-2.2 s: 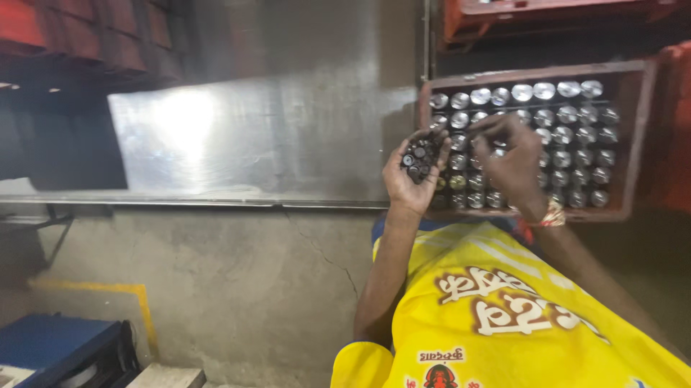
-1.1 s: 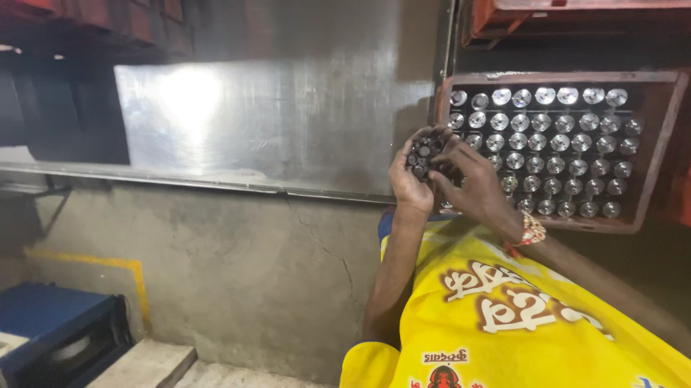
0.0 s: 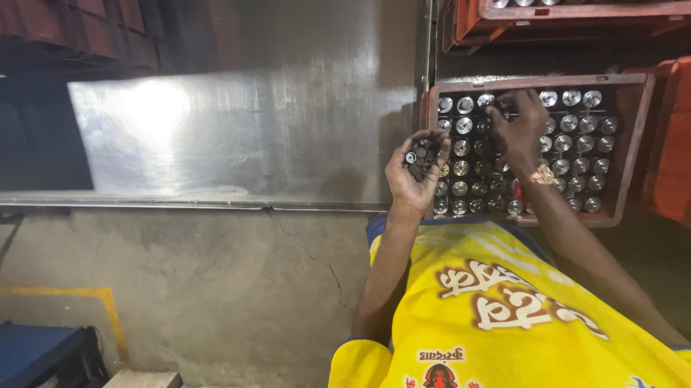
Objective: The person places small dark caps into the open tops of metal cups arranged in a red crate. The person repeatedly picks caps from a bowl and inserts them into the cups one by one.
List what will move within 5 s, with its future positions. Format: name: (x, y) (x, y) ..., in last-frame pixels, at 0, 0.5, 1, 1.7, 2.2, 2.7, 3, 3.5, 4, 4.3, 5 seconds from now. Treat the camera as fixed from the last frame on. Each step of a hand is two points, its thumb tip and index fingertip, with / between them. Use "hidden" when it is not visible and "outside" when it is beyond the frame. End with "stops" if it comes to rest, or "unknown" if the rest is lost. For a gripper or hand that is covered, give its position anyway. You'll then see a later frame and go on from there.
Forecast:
left hand: (405, 142)/(424, 133) (399, 141)/(417, 132) (410, 148)/(433, 133) (411, 144)/(434, 132) (403, 142)/(427, 128) (412, 147)/(439, 130) (414, 146)/(440, 131) (418, 145)/(443, 132) (413, 143)/(436, 132) (404, 144)/(427, 131) (412, 150)/(433, 137)
right hand: (488, 108)/(500, 102) (475, 127)/(482, 112) (443, 159)/(444, 144) (498, 104)/(506, 100) (486, 124)/(492, 117) (444, 173)/(450, 158) (445, 177)/(445, 157) (447, 167)/(453, 157) (518, 94)/(532, 91) (512, 114)/(518, 108) (476, 142)/(481, 135)

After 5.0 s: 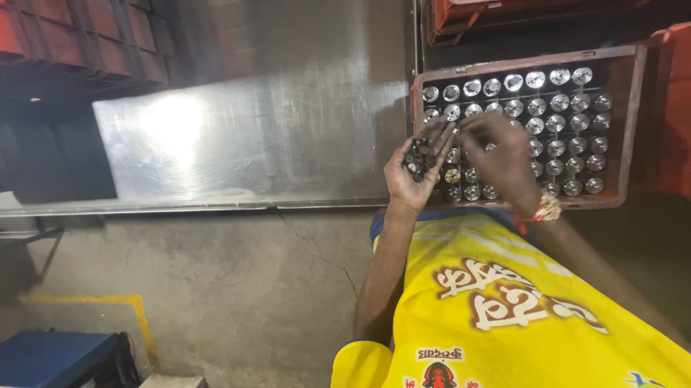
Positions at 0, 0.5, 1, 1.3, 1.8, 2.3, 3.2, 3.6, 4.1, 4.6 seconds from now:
right hand: (467, 131)/(471, 123) (524, 79)/(539, 77) (509, 104)/(513, 100) (440, 148)/(443, 138) (559, 82)/(568, 76) (539, 96)/(543, 91) (525, 108)/(533, 103) (573, 89)/(586, 82) (483, 124)/(483, 118) (436, 151)/(436, 141)

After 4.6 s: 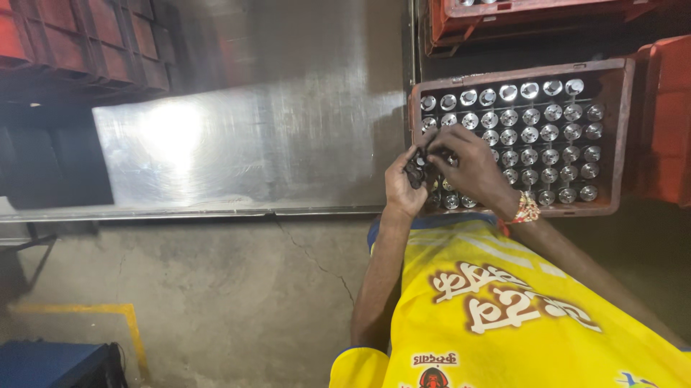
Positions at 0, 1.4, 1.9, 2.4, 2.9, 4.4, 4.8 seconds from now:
handful of small dark caps: (417, 169) (400, 172) (398, 171) (395, 168) (406, 175) (400, 169) (407, 175)
left hand: (410, 148)/(427, 136) (387, 155)/(403, 141) (389, 152)/(412, 135) (385, 151)/(407, 135) (397, 156)/(421, 139) (394, 150)/(417, 135) (403, 152)/(427, 142)
right hand: (432, 158)/(432, 148) (416, 155)/(413, 145) (460, 123)/(461, 118) (451, 141)/(453, 132) (427, 156)/(427, 150) (467, 136)/(470, 129) (426, 176)/(424, 165)

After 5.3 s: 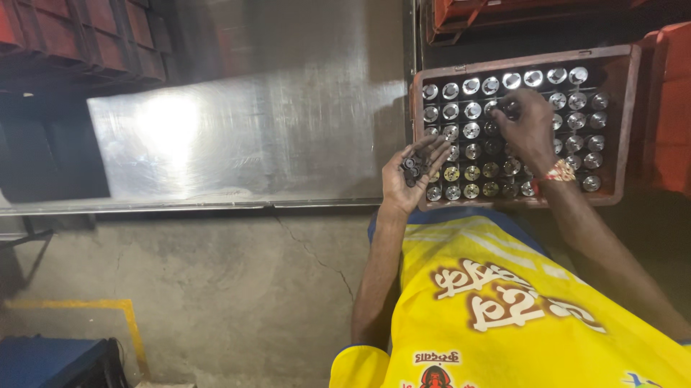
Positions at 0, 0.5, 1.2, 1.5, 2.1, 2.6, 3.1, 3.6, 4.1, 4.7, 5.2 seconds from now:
left hand: (407, 147)/(433, 137) (402, 141)/(426, 130) (408, 145)/(432, 135) (407, 142)/(432, 134) (404, 147)/(427, 139) (410, 143)/(434, 132) (413, 147)/(436, 137) (409, 143)/(436, 134) (419, 145)/(447, 141) (418, 148)/(445, 143) (413, 152)/(438, 148)
right hand: (498, 112)/(504, 108) (474, 122)/(480, 116) (464, 151)/(467, 144) (520, 115)/(528, 113) (504, 128)/(508, 117) (446, 157)/(447, 147) (524, 111)/(538, 109) (498, 123)/(505, 116) (456, 152)/(452, 141) (546, 111)/(554, 110) (545, 123)/(543, 112)

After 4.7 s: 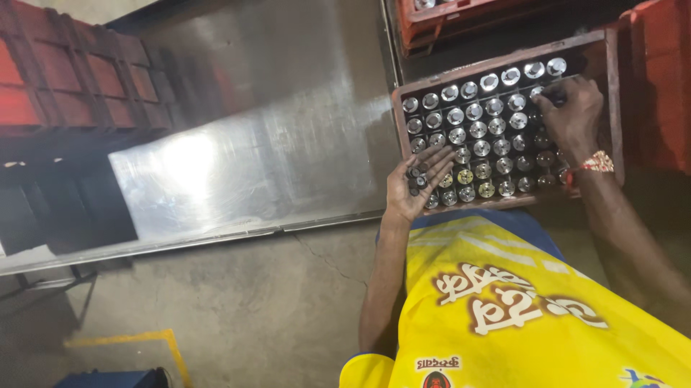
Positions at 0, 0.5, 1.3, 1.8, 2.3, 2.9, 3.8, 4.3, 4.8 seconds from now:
right hand: (538, 99)/(546, 97) (540, 111)/(536, 101) (442, 180)/(433, 162) (461, 161)/(459, 146) (556, 102)/(560, 96) (546, 115)/(546, 101) (453, 161)/(450, 149) (583, 94)/(593, 81) (574, 119)/(583, 96)

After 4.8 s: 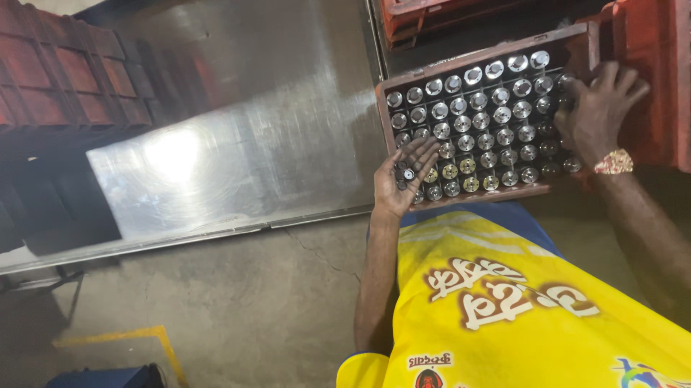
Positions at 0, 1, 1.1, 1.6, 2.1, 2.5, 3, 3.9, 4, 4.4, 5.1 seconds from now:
handful of small dark caps: (404, 174) (400, 175) (401, 174) (382, 164) (378, 165) (388, 169) (385, 165) (391, 164) (393, 168) (391, 165) (382, 166)
left hand: (399, 149)/(423, 138) (393, 151)/(415, 137) (393, 150)/(416, 136) (370, 146)/(384, 141) (365, 147)/(381, 136) (377, 149)/(398, 132) (374, 147)/(395, 134) (379, 145)/(402, 129) (381, 147)/(404, 133) (380, 149)/(402, 138) (373, 151)/(393, 142)
right hand: (556, 110)/(565, 87) (419, 175)/(412, 156) (416, 174)/(410, 156) (421, 135)/(423, 130) (416, 152)/(413, 141) (400, 169)/(400, 158) (436, 136)/(441, 127) (413, 146)/(409, 138) (406, 162)/(400, 149) (423, 156)/(426, 148) (460, 144)/(455, 131)

